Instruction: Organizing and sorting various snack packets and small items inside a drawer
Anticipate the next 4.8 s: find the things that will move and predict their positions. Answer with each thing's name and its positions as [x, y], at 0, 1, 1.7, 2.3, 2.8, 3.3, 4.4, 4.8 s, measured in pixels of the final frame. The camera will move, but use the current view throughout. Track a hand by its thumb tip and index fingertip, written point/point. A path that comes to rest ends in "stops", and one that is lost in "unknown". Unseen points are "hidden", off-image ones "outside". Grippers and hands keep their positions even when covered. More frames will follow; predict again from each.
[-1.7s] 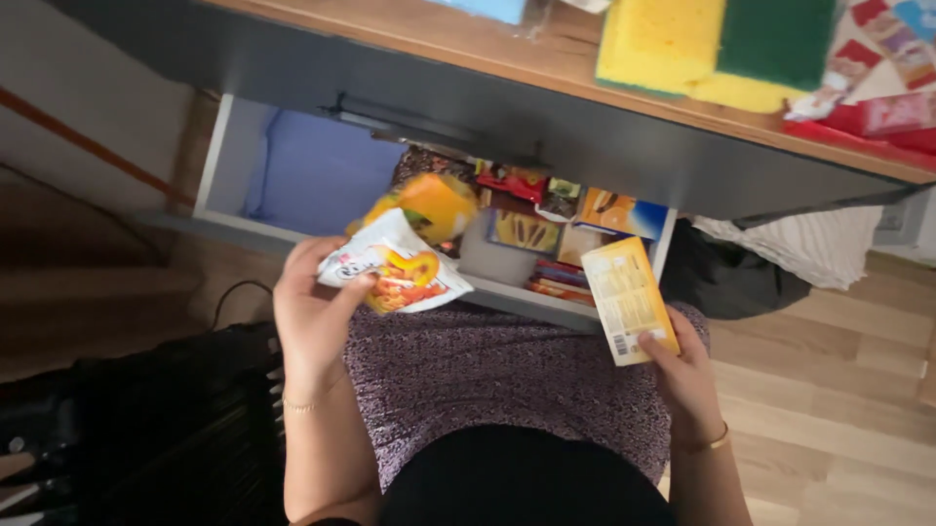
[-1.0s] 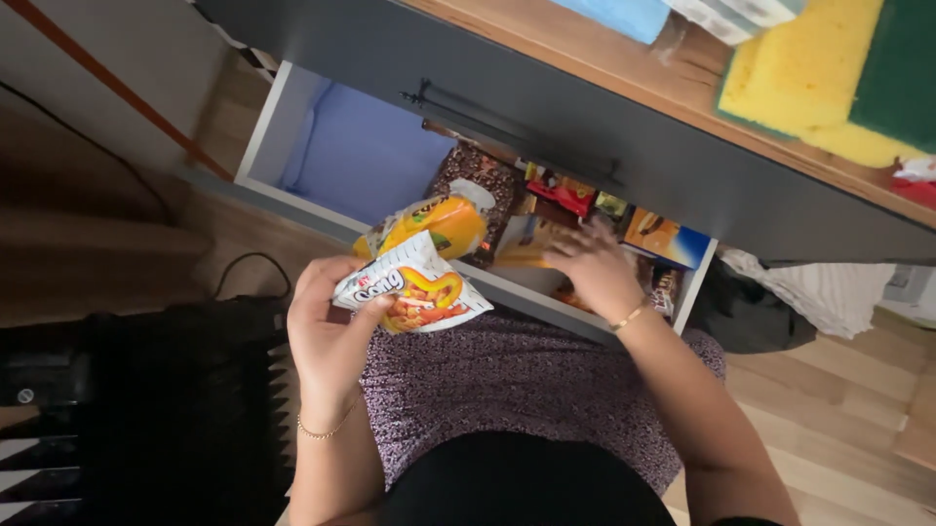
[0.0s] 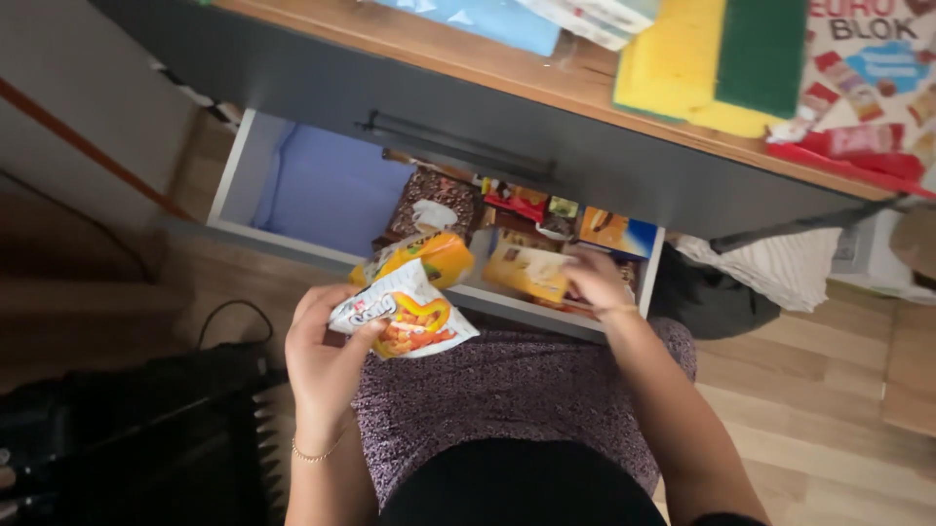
small yellow box: [529, 272] [569, 212] [556, 214] stops
yellow Kaba pouch: [424, 260] [458, 272] [537, 263] [540, 260] [534, 273] [535, 268] [501, 273] [500, 273]
white Gong snack packet: [407, 314] [442, 320] [496, 269] [503, 264] [503, 266] [502, 261] [445, 218] [528, 262]
white Gong snack packet: hidden hidden hidden hidden hidden hidden [401, 219] [482, 254]
left hand: [386, 319]/[357, 296] [414, 324]/[398, 298] [489, 266]/[485, 242] [496, 270]/[492, 244] [496, 263]/[494, 232] [498, 273]/[462, 225] [429, 235]/[386, 186] [505, 278]/[486, 235]
right hand: [560, 270]/[568, 251] [551, 224]/[566, 227] [524, 292]/[522, 248] [529, 282]/[530, 249] [535, 278]/[535, 272] [526, 284]/[529, 262] [493, 256]/[492, 248] [534, 277]/[563, 237]

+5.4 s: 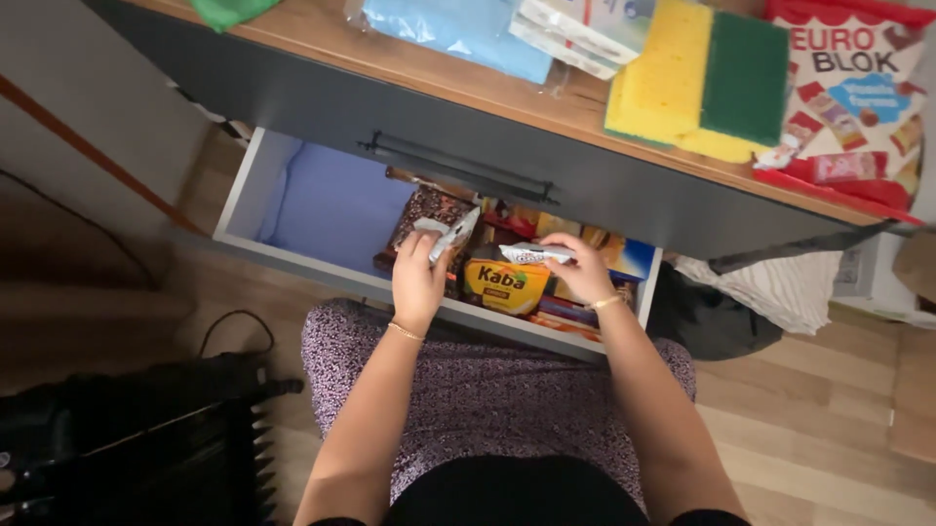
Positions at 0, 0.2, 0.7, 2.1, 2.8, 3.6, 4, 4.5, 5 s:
white Gong snack packet: [455, 234] [459, 234] [462, 238] [506, 247] [498, 245] stops
left hand: [450, 249]/[442, 237] [448, 246]/[444, 235] [447, 245]/[443, 235] [452, 247]/[442, 226] [446, 249]/[439, 229] [447, 255]/[451, 244] [417, 245]/[420, 234] [425, 293]/[423, 275] [423, 273]/[433, 254]
right hand: [541, 265]/[542, 241] [534, 265]/[541, 243] [544, 256]/[543, 246] [525, 250]/[524, 246] [479, 278]/[479, 254] [591, 325]/[601, 298] [596, 337]/[604, 321] [602, 336]/[606, 318] [544, 316]/[549, 292]

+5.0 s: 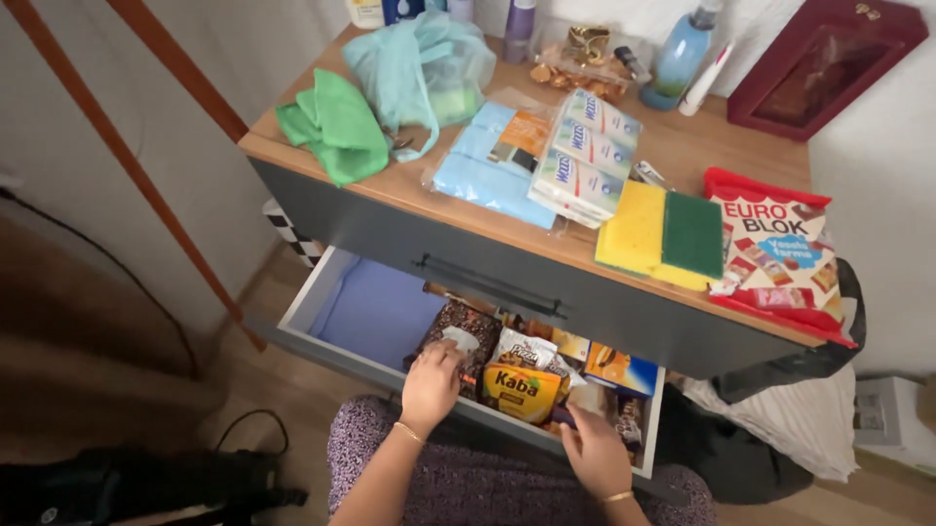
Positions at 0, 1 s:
multipack of pocket tissues: [585, 156] [571, 141]
right hand: [560, 423]/[565, 402] [584, 176]/[578, 143]

